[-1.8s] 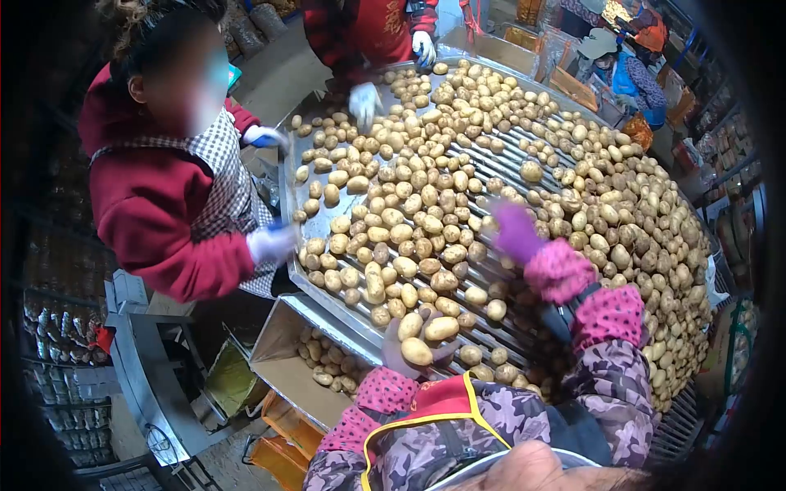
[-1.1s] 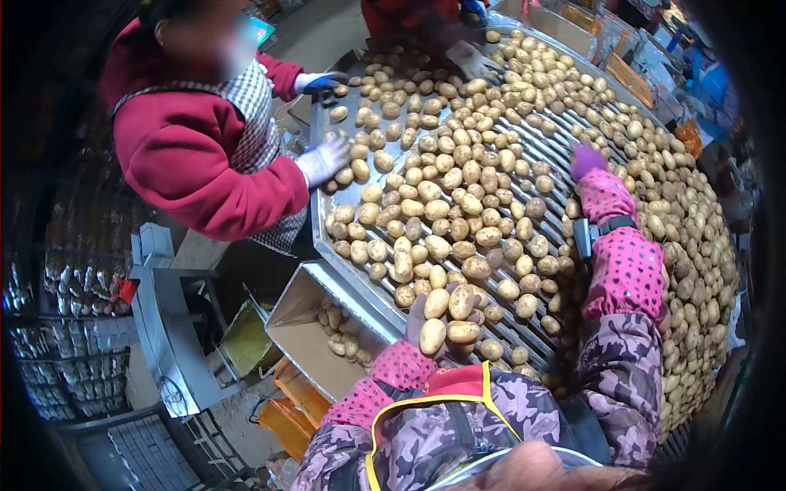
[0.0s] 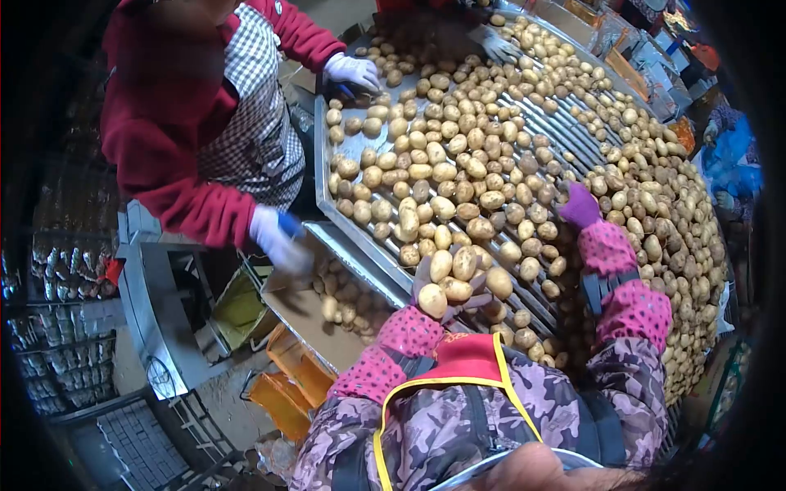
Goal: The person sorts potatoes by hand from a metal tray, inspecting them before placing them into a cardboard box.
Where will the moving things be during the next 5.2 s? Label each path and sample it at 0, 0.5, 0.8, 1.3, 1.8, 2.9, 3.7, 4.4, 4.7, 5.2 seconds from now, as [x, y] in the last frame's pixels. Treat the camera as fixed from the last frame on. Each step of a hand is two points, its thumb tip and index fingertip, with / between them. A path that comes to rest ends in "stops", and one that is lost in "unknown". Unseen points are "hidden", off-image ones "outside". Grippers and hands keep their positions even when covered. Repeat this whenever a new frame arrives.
handful of large yellow potatoes: [447, 280] [388, 314] [355, 355] [320, 308] hidden hidden hidden hidden hidden hidden
handful of small potatoes: hidden hidden hidden hidden hidden [495, 229] [472, 233] [416, 267] [408, 266] [414, 253]
left hand: [441, 255]/[468, 252] [372, 297]/[393, 280] [330, 347]/[348, 328] [329, 309]/[330, 306] [386, 294]/[384, 293] [501, 209]/[504, 200] [460, 206]/[483, 206] [406, 246]/[414, 258] [397, 250]/[414, 262] [411, 237]/[423, 226]
right hand: [557, 204]/[561, 186] [527, 325]/[526, 299] [554, 345]/[556, 324] [374, 335]/[363, 315] [500, 261]/[497, 232] [563, 163]/[561, 157] [489, 159]/[491, 133] [501, 94]/[504, 90] [473, 84]/[475, 76] [459, 177]/[451, 157]

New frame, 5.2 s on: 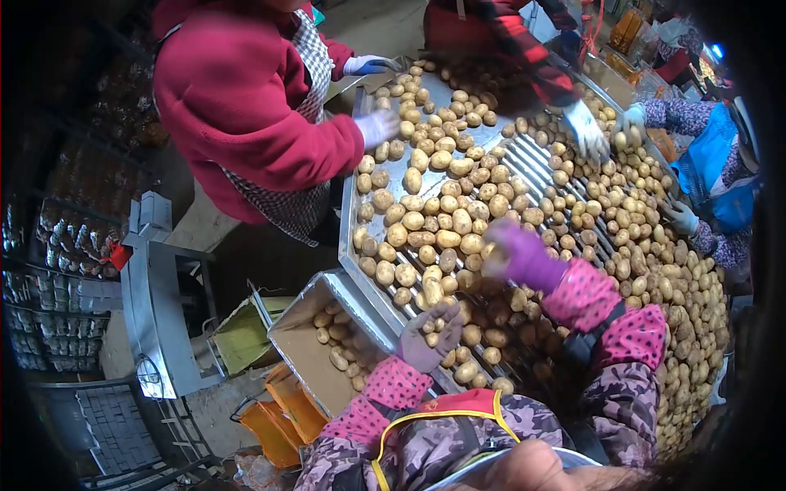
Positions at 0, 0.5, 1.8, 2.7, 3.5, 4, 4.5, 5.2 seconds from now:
handful of small potatoes: [434, 331] [440, 331] [458, 341] [455, 343] [448, 344] [462, 352] [463, 359] [442, 365]
left hand: [434, 315]/[447, 304] [425, 320]/[446, 305] [448, 332]/[462, 316] [445, 328]/[462, 316] [431, 318]/[459, 317] [448, 333]/[472, 322] [453, 331]/[479, 332] [440, 349]/[454, 338]
right hand: [492, 260]/[488, 237] [468, 192]/[463, 186] [511, 199]/[497, 187] [482, 208]/[477, 201] [485, 231]/[482, 221] [492, 348]/[493, 327] [477, 358]/[474, 335] [447, 318]/[428, 297]

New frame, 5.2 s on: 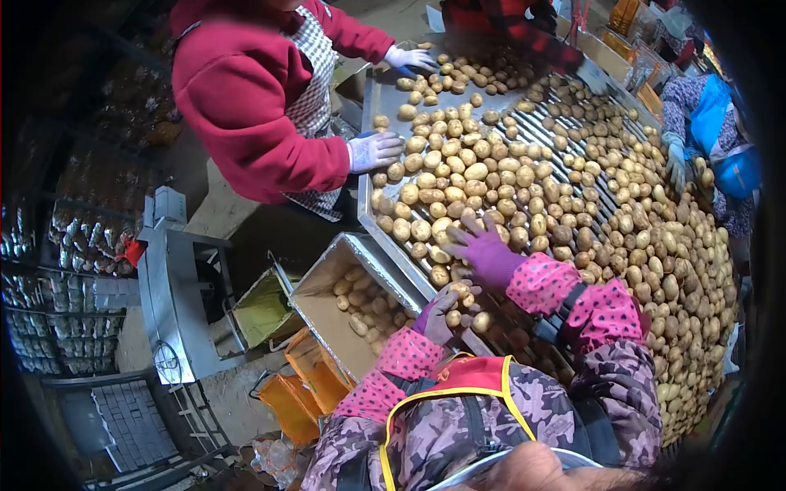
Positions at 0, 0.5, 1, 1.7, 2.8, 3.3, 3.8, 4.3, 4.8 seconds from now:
handful of small potatoes: [459, 307] [456, 305] [447, 297] [443, 300] [440, 297] [382, 359] [307, 366] [282, 346] hidden
large brown potato: hidden hidden hidden hidden hidden [519, 259] [480, 294] [479, 302] [432, 330]
left hand: [456, 290]/[469, 282] [444, 278]/[467, 283] [452, 276]/[457, 265] [437, 279]/[446, 272] [418, 271]/[445, 266] [369, 344]/[379, 336] [291, 364]/[298, 354] [263, 346]/[271, 338] [427, 312]/[438, 303]
right hand: [462, 267]/[443, 248] [491, 270]/[489, 244] [512, 302]/[517, 269] [491, 320]/[485, 295] [483, 227]/[473, 207] [513, 263]/[513, 254] [480, 297]/[477, 278] [479, 302]/[478, 286] [474, 346]/[478, 313]

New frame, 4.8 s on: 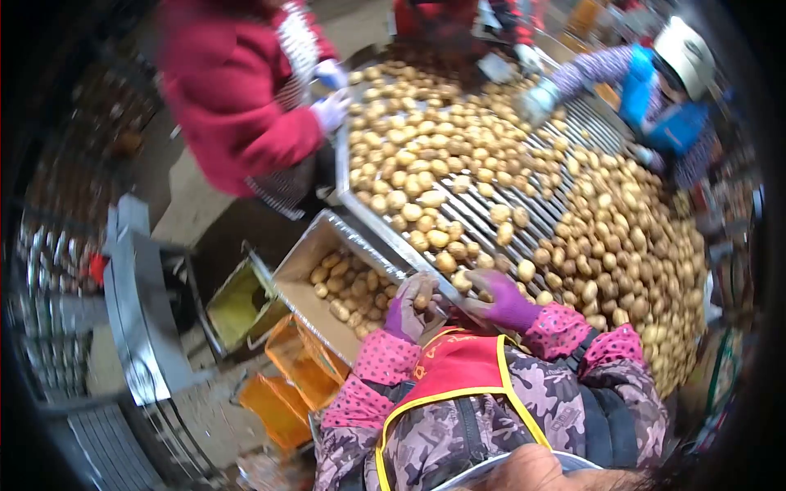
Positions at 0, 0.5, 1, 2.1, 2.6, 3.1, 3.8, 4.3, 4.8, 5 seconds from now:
large brown potato: [422, 298] [453, 279] [445, 252] [471, 242] [400, 294] [373, 282] hidden hidden hidden hidden
few small yellow potatoes: hidden hidden hidden hidden hidden hidden [486, 253] [491, 235] [492, 240] [473, 228]
left hand: [414, 282]/[423, 273] [439, 261]/[448, 259] [433, 232]/[437, 231] [453, 226]/[475, 232] [371, 284]/[394, 274] [372, 284]/[415, 273] [488, 250]/[494, 246] [486, 221]/[495, 215] [492, 232]/[499, 221] [471, 217]/[476, 208]
right hand: [469, 306]/[468, 273] [472, 269]/[485, 231] [560, 262]/[580, 235] [566, 223]/[566, 211] [551, 232]/[552, 220] [535, 240]/[536, 228] [545, 218]/[549, 213] [533, 195]/[533, 190] [513, 168]/[513, 164] [515, 174]/[521, 167]

